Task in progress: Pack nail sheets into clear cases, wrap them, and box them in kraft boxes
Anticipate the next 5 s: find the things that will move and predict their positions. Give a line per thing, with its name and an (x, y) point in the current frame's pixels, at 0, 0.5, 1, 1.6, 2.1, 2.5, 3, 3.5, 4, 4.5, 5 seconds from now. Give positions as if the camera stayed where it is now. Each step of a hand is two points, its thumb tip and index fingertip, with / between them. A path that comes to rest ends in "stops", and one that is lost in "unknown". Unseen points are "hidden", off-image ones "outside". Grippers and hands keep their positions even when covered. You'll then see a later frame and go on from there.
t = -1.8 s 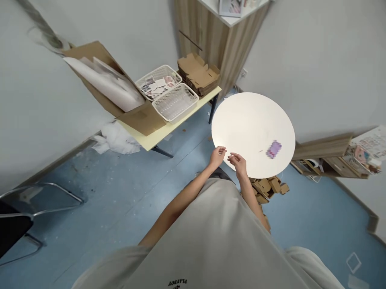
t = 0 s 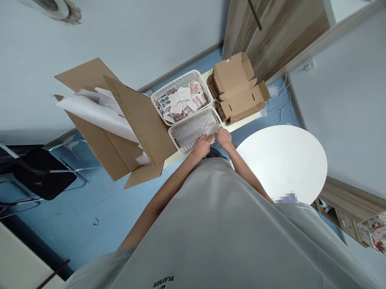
clear plastic hinged case: hidden (211, 137) (217, 137) (235, 170) (248, 191) (245, 196) (241, 203) (239, 205) (245, 209) (248, 201) (247, 199)
left hand: (208, 143)/(213, 135) (207, 146)/(212, 136) (208, 146)/(210, 133) (229, 167)/(229, 164) (242, 189)/(240, 181) (248, 203)/(243, 184) (241, 210)/(243, 195) (240, 215)/(242, 202) (238, 217)/(243, 198) (235, 214)/(245, 199) (237, 210)/(244, 194)
right hand: (217, 134)/(217, 135) (215, 132)/(214, 131) (224, 137)/(224, 135) (240, 176)/(239, 175) (254, 200)/(251, 196) (249, 209)/(247, 203) (242, 220)/(245, 210) (240, 215)/(243, 210) (261, 222)/(250, 211) (263, 206)/(254, 192) (247, 211)/(250, 196)

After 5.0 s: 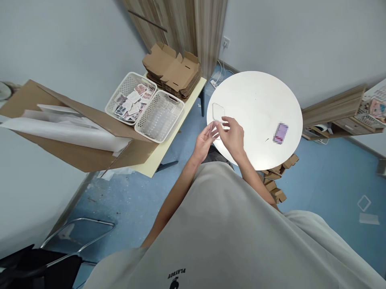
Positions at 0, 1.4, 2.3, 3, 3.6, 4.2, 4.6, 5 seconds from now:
clear plastic hinged case: (217, 119) (212, 117) (220, 121) (208, 131) (203, 134) (219, 119) (221, 114) (221, 115)
left hand: (218, 136)/(216, 122) (214, 130)/(213, 122) (224, 132)/(220, 125) (206, 127)/(207, 129) unknown
right hand: (217, 120)/(220, 117) (208, 124)/(211, 119) (216, 121)/(213, 129) (211, 127)/(211, 131) (198, 137)/(201, 135) (220, 118)/(221, 122) (223, 113)/(225, 117) (202, 88)/(205, 94)

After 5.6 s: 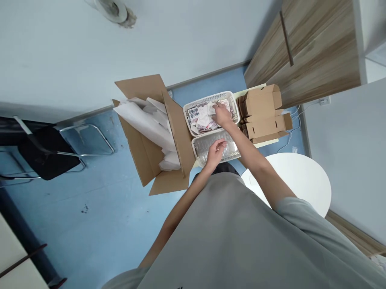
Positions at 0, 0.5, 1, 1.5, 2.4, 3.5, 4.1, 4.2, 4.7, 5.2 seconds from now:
press-on nail sheet: hidden (211, 112) (241, 136) (259, 199) (271, 246) (265, 233) (269, 233) (271, 236) (265, 233) (268, 233)
left hand: (226, 143)/(225, 141) (220, 150)/(220, 148) (232, 155)/(230, 152) (256, 196)/(253, 194) (264, 249)/(260, 237) (259, 234)/(254, 228) (263, 247)/(262, 235) (262, 242)/(262, 226) (259, 233)/(256, 222) (259, 248)/(261, 234)
right hand: (212, 117)/(212, 107) (213, 113)/(210, 110) (248, 133)/(245, 133) (268, 208)/(263, 204) (274, 256)/(267, 246) (267, 244)/(272, 231) (267, 247)/(265, 225) (272, 250)/(265, 226) (269, 248)/(273, 233) (265, 247)/(263, 232)

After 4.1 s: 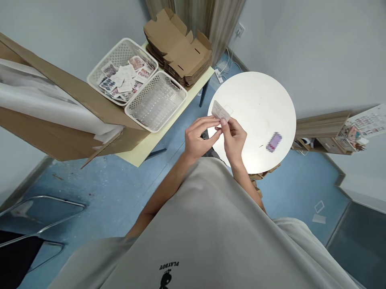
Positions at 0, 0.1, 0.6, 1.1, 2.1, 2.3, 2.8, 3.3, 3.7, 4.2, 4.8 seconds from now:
press-on nail sheet: (220, 112) (223, 113) (218, 117) (221, 115) (216, 137) (212, 134) (220, 128) (220, 131) (223, 126) (234, 122) (221, 123)
left hand: (224, 129)/(220, 124) (220, 125)/(214, 115) (210, 118)/(209, 119) (224, 136)/(220, 125) (218, 128)/(213, 130) (215, 123)/(211, 128) (213, 125)/(210, 130) (218, 129)/(214, 133) (220, 124)/(218, 128) (236, 127)/(233, 125) (213, 118)/(213, 118)
right hand: (221, 122)/(217, 114) (227, 120)/(219, 115) (228, 124)/(228, 113) (224, 126)/(221, 122) (219, 136)/(220, 136) (215, 139)/(216, 141) (230, 132)/(228, 127) (226, 129)/(223, 126) (229, 125)/(228, 119) (232, 123)/(228, 121) (223, 124)/(223, 125)

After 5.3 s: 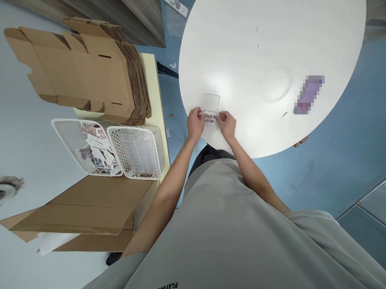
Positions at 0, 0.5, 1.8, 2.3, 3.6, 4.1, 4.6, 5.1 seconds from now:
clear plastic hinged case: (210, 110) (214, 118) (212, 109) (209, 108) hidden hidden hidden hidden
press-on nail sheet: (209, 118) (212, 124) (212, 108) (210, 106) hidden hidden hidden hidden
white foam wrapping sheet: (57, 242) (57, 242) (57, 242) (57, 242) (79, 242) (88, 208) (73, 229) (80, 237)
left hand: (202, 114)/(202, 108) (208, 116)/(208, 110) (209, 112)/(203, 109) (186, 121)/(183, 115) (106, 248)/(96, 246) (125, 239)/(113, 243) (120, 234)/(110, 235) (82, 271)/(85, 260)
right hand: (215, 115)/(217, 115) (218, 116)/(218, 112) (214, 113)/(218, 108) (214, 112)/(218, 110) (93, 262)/(89, 255) (102, 220)/(100, 213) (88, 245)/(89, 237) (91, 252)/(88, 250)

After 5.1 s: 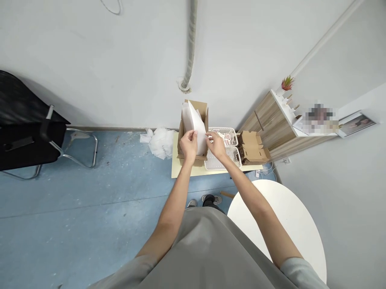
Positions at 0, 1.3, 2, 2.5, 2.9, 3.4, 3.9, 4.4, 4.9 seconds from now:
clear plastic hinged case: hidden (252, 197) (252, 197) (252, 197) (252, 197) (253, 197) (251, 199) (252, 229) (250, 232)
press-on nail sheet: hidden (252, 197) (252, 197) (252, 197) (252, 197) (253, 197) (251, 199) (252, 229) (250, 232)
white foam wrapping sheet: (197, 128) (276, 208) (267, 217) (270, 214) (273, 216) (269, 222) stops
left hand: (196, 131)/(196, 132) (263, 202)/(256, 199) (242, 215)/(245, 217) (245, 214)/(248, 216) (245, 207)/(250, 207) (249, 203)/(255, 201) (248, 199)/(256, 199) (247, 226)/(256, 230) (251, 225)/(256, 218)
right hand: (207, 138)/(204, 135) (283, 210)/(275, 214) (282, 218)/(276, 220) (248, 214)/(250, 212) (263, 238)/(258, 238) (256, 240)/(251, 242) (253, 241)/(248, 243) stops

